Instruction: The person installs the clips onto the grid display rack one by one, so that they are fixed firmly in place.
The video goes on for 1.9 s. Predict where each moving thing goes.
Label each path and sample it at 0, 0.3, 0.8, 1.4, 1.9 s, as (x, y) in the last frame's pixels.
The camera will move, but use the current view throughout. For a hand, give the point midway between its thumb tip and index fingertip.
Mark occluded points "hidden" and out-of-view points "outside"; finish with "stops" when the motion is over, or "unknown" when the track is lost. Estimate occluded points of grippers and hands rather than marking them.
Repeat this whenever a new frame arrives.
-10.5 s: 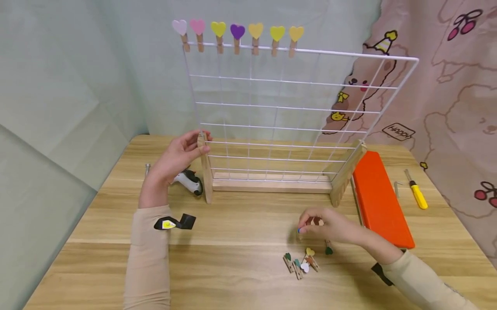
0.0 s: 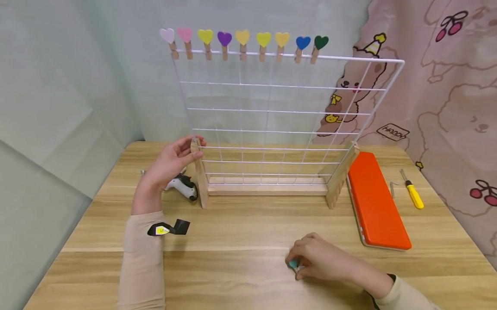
teal heart clip: (294, 267) (296, 267) (299, 243) (364, 92) (357, 40)
right hand: (283, 273) (285, 273) (286, 246) (355, 94) (353, 37)

